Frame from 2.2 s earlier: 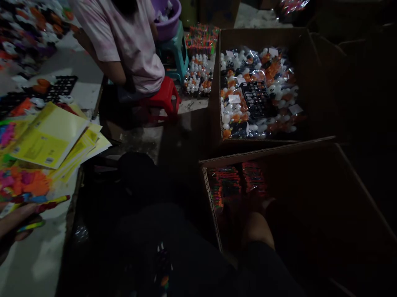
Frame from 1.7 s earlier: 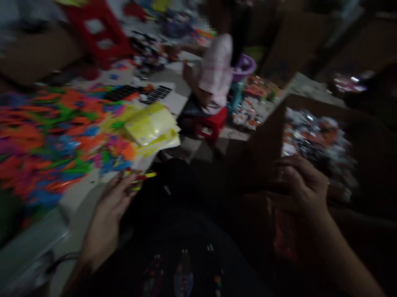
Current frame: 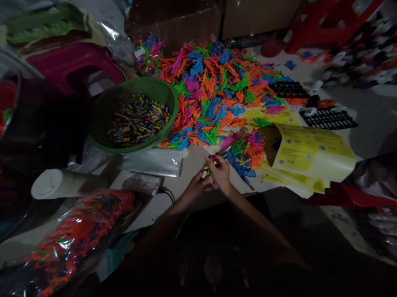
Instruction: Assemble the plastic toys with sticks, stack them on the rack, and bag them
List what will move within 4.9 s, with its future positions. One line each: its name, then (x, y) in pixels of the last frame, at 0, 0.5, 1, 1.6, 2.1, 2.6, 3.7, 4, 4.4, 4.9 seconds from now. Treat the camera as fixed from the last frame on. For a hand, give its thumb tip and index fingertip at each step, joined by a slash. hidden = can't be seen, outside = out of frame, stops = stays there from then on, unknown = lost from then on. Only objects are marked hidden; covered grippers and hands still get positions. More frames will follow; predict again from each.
bunch of colorful sticks: (207, 172) (208, 176) (204, 172) (200, 172) (194, 171) (197, 172) (192, 172) (200, 177) (200, 177) (193, 172)
green plastic toy: hidden hidden hidden hidden (212, 136) (212, 167) (217, 165) (221, 164) (218, 166) (240, 148)
left hand: (214, 176)/(212, 171) (217, 180)/(213, 173) (202, 166)/(205, 166) (207, 175)/(207, 171) (203, 174)/(201, 171) (208, 174)/(206, 171) (204, 172)/(202, 169) (212, 178)/(210, 175) (212, 178)/(211, 181) (206, 172)/(201, 170)
right hand: (208, 159)/(209, 161) (226, 149)/(226, 156) (206, 166)/(207, 169) (208, 168)/(202, 162) (213, 141)/(212, 138) (213, 172)/(212, 171) (215, 171)/(216, 175) (219, 169)/(217, 173) (217, 172)/(215, 176) (239, 156)/(248, 152)

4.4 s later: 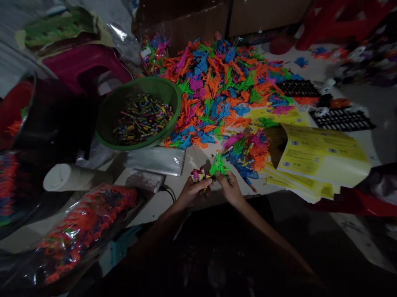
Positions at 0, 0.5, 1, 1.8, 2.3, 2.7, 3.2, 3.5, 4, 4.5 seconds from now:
bunch of colorful sticks: (200, 177) (194, 171) (193, 174) (199, 171) (199, 175) (202, 178) (197, 171) (186, 170) (193, 170) (203, 179)
green plastic toy: (219, 167) (243, 148) hidden hidden hidden hidden hidden hidden hidden hidden
pile of assembled toys with sticks: (249, 153) (250, 147) (251, 133) (252, 140) stops
green plastic toy: hidden hidden hidden (213, 165) (220, 171) (219, 175) hidden hidden hidden hidden
blue plastic toy: hidden hidden hidden hidden hidden hidden (214, 140) (206, 168) (219, 169) (220, 176)
left hand: (212, 178)/(212, 181) (207, 172)/(203, 169) (202, 173)/(199, 171) (210, 171)/(208, 167) (211, 177)/(211, 178) (214, 184)/(212, 186) (207, 171)/(205, 170) (196, 169)/(193, 166) (206, 170)/(201, 165) (211, 184)/(210, 178)
right hand: (218, 172)/(216, 176) (242, 156)/(251, 152) (236, 139)/(241, 130) (215, 165)/(216, 164) (216, 169)/(214, 170) (215, 171)/(215, 175) (211, 145)/(213, 139) (214, 167)/(210, 166) (217, 160)/(214, 162) (215, 166)/(216, 170)

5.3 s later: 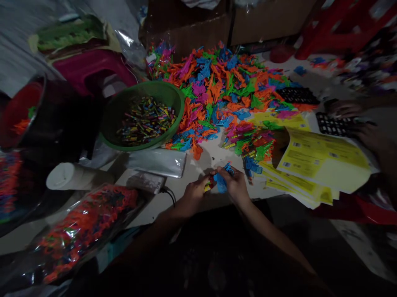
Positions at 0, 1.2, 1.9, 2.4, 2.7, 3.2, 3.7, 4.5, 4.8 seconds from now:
bunch of colorful sticks: (208, 184) (184, 171) (200, 174) (207, 179) (210, 175) (190, 149) (192, 174) (206, 178) (209, 182)
orange plastic toy: (197, 150) (198, 145) (217, 163) (225, 165) (227, 161) hidden hidden hidden hidden
blue plastic toy: hidden hidden hidden hidden hidden (209, 164) (215, 175) (229, 174) (226, 175)
left hand: (208, 189)/(214, 173) (192, 171)/(189, 168) (210, 176)/(206, 171) (215, 178)/(214, 168) (214, 176)/(216, 165) (194, 148)/(194, 146) (201, 173)/(199, 175) (216, 182)/(214, 173) (215, 185)/(215, 176)
right hand: (218, 166)/(215, 172) (201, 155)/(199, 147) (213, 166)/(210, 168) (218, 167)/(216, 175) (225, 161)/(219, 165) (226, 162)/(225, 157) (212, 177)/(219, 169) (224, 172)/(220, 175) (222, 174)/(220, 177)

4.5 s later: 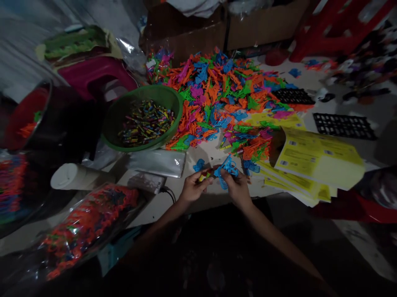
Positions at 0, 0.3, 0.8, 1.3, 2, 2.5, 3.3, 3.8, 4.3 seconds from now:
bunch of colorful sticks: (204, 177) (207, 180) (186, 169) (186, 169) (214, 176) (214, 177) hidden hidden hidden
blue plastic toy: (199, 166) (199, 166) (199, 166) (229, 206) (234, 175) (237, 174) hidden hidden hidden
left hand: (214, 179)/(212, 171) (214, 183)/(213, 174) (194, 167)/(191, 164) (190, 168)/(189, 167) (220, 180)/(220, 173) (219, 180)/(219, 174) (161, 117)/(159, 117) unknown
right hand: (221, 170)/(218, 173) (219, 172)/(218, 175) (220, 157)/(230, 141) (230, 206)/(220, 203) (227, 174)/(225, 176) (226, 174)/(225, 178) (224, 165)/(226, 153) (221, 168)/(220, 165) (223, 168)/(221, 165)

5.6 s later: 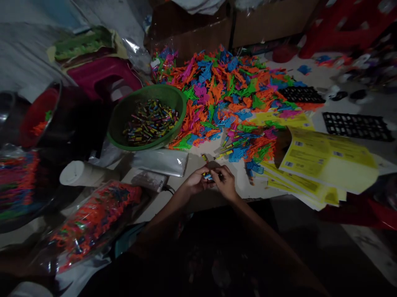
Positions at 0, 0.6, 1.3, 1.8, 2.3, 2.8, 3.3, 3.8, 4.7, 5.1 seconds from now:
bunch of colorful sticks: (210, 176) (216, 170) (190, 170) (200, 173) (194, 173) (188, 173) (203, 177) (209, 179) (196, 169) (197, 170)
blue and pink plastic toy: hidden hidden hidden (207, 129) (208, 169) (210, 172) (222, 168) (224, 169) hidden hidden
orange plastic toy: hidden hidden hidden hidden hidden hidden hidden hidden (210, 168) (220, 159)
left hand: (210, 170)/(212, 171) (214, 173)/(218, 173) (195, 165)/(194, 166) (204, 170)/(204, 167) unknown
right hand: (212, 172)/(212, 172) (217, 163)/(220, 169) (204, 162)/(205, 162) (207, 135)/(203, 132) (205, 176)/(205, 174) (207, 174)/(208, 173) (219, 163)/(218, 165) (222, 161)/(221, 164) (217, 160)/(214, 160) (217, 159)/(214, 161)

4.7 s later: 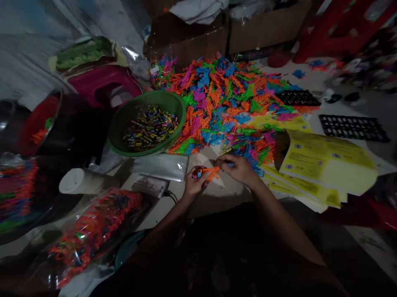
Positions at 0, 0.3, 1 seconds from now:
bunch of colorful sticks: (197, 174) (198, 175) (204, 182)
orange plastic toy: (211, 172) (221, 163) (216, 169)
left hand: (210, 171)/(204, 169) (209, 172)/(206, 170) (212, 180)/(208, 176)

